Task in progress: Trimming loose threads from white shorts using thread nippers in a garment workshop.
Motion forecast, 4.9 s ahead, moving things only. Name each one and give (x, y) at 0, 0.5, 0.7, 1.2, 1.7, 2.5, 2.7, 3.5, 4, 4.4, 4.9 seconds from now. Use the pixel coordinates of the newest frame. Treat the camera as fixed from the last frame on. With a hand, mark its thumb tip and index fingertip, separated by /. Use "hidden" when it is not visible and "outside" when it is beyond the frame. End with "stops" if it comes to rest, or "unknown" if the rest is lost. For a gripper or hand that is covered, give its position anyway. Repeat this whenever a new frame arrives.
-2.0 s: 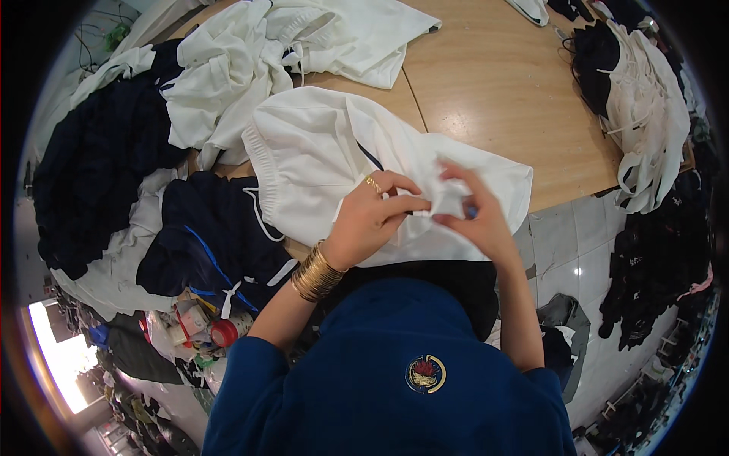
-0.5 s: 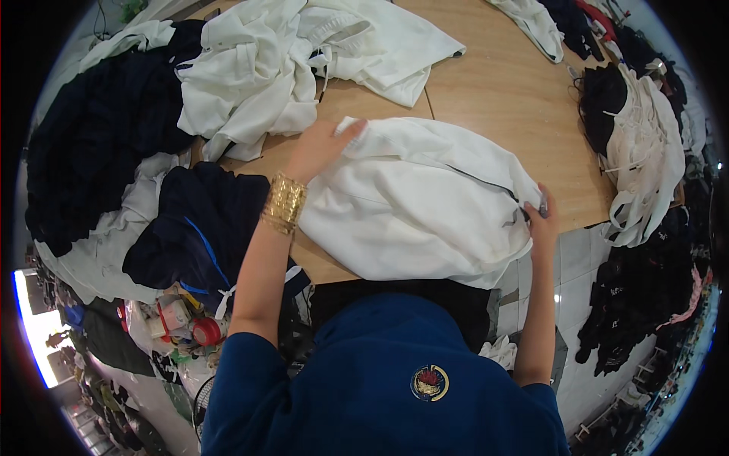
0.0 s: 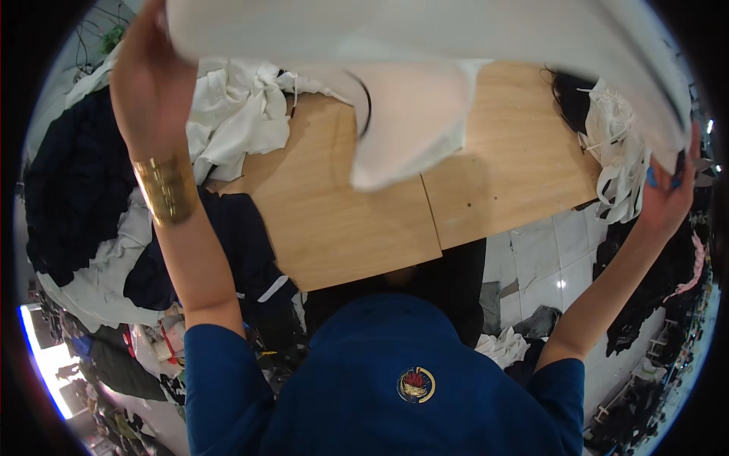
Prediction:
white drawstring shorts: (416, 63) (395, 162) (397, 164) (400, 156) (400, 156) (398, 156) (395, 155) (395, 157) stops
blue-handled thread nippers: (661, 179) (532, 222) (533, 223) (428, 238) (428, 235) (408, 218) (409, 218) (416, 232) (389, 215) (390, 217) (401, 218)
left hand: (158, 13)/outside (303, 199)/(306, 195) (304, 199)/(304, 192) (386, 214)/(388, 205) (387, 206)/(384, 203) (388, 203)/(386, 202) (388, 205)/(386, 202) (331, 213)/(333, 214) (350, 213)/(352, 214) (353, 214)/(357, 214) (357, 216)/(359, 207)
right hand: (678, 166)/(682, 132) (519, 225)/(523, 208) (522, 225)/(527, 206) (429, 238)/(420, 222) (425, 236)/(421, 221) (400, 220)/(415, 220) (404, 220)/(417, 221) (385, 235)/(399, 218) (385, 219)/(396, 208) (383, 224)/(394, 211) (380, 231)/(397, 214)

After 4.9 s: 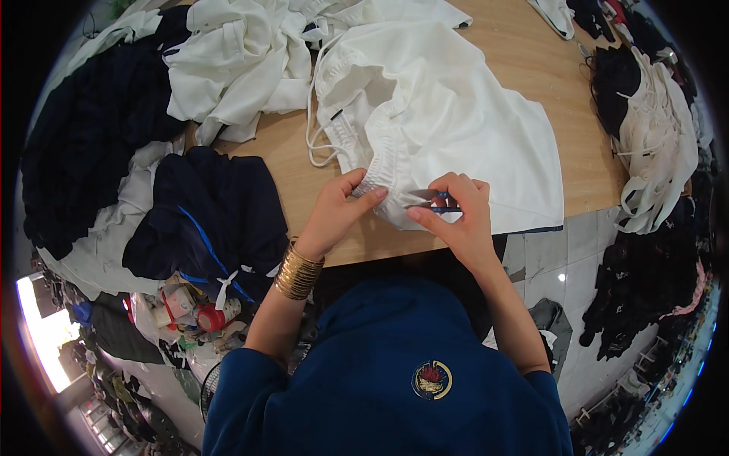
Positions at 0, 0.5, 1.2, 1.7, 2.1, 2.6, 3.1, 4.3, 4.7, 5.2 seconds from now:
white drawstring shorts: (436, 133) (437, 134) (438, 136) (439, 139) (442, 138) (448, 141) (449, 141) (464, 144) stops
blue-handled thread nippers: (435, 201) (436, 211) (420, 207) (502, 195) (474, 201) (474, 218) (476, 223) (482, 224) (478, 246) (490, 228)
left hand: (385, 193)/(386, 182) (388, 204)/(398, 183) (387, 190)/(383, 191) (313, 209)/(307, 206) (418, 203)/(413, 196) (433, 205)/(428, 201) (427, 222)/(422, 214) (451, 228)/(453, 216) (454, 231)/(456, 221) (448, 229)/(453, 216)
right hand: (410, 212)/(430, 195) (404, 210)/(413, 202) (412, 211)/(428, 205) (492, 197)/(502, 195) (466, 204)/(478, 201) (461, 221)/(473, 213) (465, 225)/(478, 216) (470, 230)/(485, 217) (467, 230)/(472, 216) (482, 222)/(492, 216)

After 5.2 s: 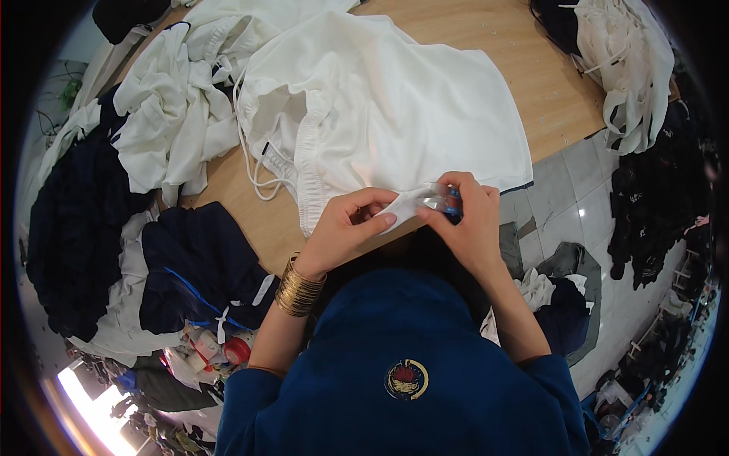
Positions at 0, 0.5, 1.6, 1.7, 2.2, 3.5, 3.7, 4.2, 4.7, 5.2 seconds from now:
blue-handled thread nippers: (443, 202) (434, 199) (439, 197) (439, 198) (440, 199) (467, 192) (442, 190) (439, 198) stops
right hand: (430, 199)/(442, 188) (423, 208)/(442, 193) (427, 205)/(444, 187) (427, 206)/(445, 191) (426, 207)/(444, 192) (435, 184)/(441, 174) (426, 198)/(444, 178) (428, 205)/(446, 191) (426, 207)/(441, 195) (431, 201)/(430, 200)

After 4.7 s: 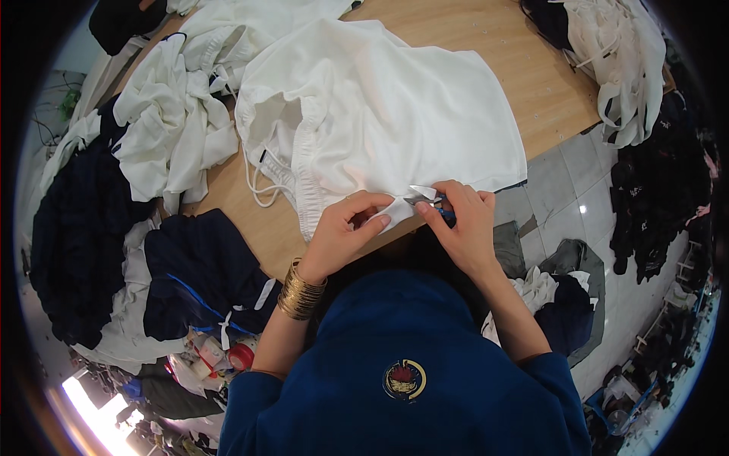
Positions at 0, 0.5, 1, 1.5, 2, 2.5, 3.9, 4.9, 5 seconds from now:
blue-handled thread nippers: (432, 199) (435, 198) (433, 206) (443, 186) (446, 183) (441, 194) (441, 205) (475, 171) (492, 160)
left hand: (387, 220)/(390, 203) (387, 219)/(389, 202) (388, 220)/(392, 203) (398, 199)/(393, 183) (410, 188)/(410, 182) (407, 188)/(406, 186) (403, 201)/(399, 194) (450, 251)/(439, 251) (471, 285)/(460, 281)
right hand: (420, 206)/(435, 195) (424, 201)/(424, 200) (409, 201)/(412, 192) (415, 186)/(421, 189) (425, 183)/(433, 176) (433, 201)/(448, 188) (432, 208)/(445, 200) (459, 175)/(473, 171) (477, 164)/(490, 160)

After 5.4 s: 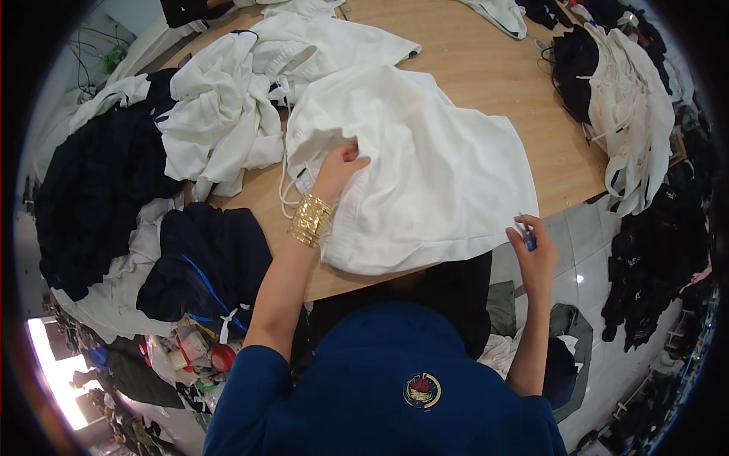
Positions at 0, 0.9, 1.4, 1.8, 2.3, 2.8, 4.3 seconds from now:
white drawstring shorts: (410, 177) (408, 192) (398, 194) (406, 192) (419, 194) (437, 207) (395, 182)
blue-handled thread nippers: (529, 236) (525, 225) (451, 168) (453, 203) (585, 177) (628, 202) (444, 259)
left hand: (366, 159)/(356, 141) (348, 248)/(347, 200) (352, 234)/(336, 202) (366, 196)/(372, 159) (302, 105)/(323, 121) (295, 86)/(318, 105) (362, 269)/(377, 254)
right hand: (513, 230)/(523, 225) (506, 210)/(506, 210) (424, 173)/(426, 158) (431, 218)/(422, 193) (567, 191)/(563, 183) (599, 208)/(599, 198) (440, 264)/(434, 239)

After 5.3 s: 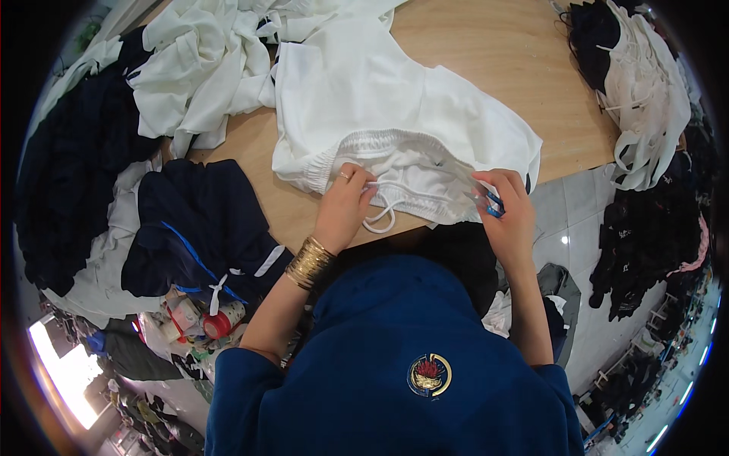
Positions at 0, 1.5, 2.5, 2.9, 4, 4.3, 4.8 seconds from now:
white drawstring shorts: (393, 128) (417, 136) (407, 168) (407, 165) (412, 160) stops
blue-handled thread nippers: (492, 203) (458, 206) (515, 214) (483, 210) (483, 207) (480, 204) (473, 200)
left hand: (372, 190)/(371, 178) (422, 217)/(426, 181) (433, 214)/(437, 196) (428, 205)/(430, 189) (437, 189)/(435, 188) (436, 189)/(436, 184) (440, 191)/(439, 182)
right hand: (482, 197)/(481, 176) (438, 206)/(438, 184) (471, 208)/(479, 190) (456, 220)/(477, 190) (456, 217)/(472, 194) (456, 211)/(475, 188) (458, 210)/(454, 198)

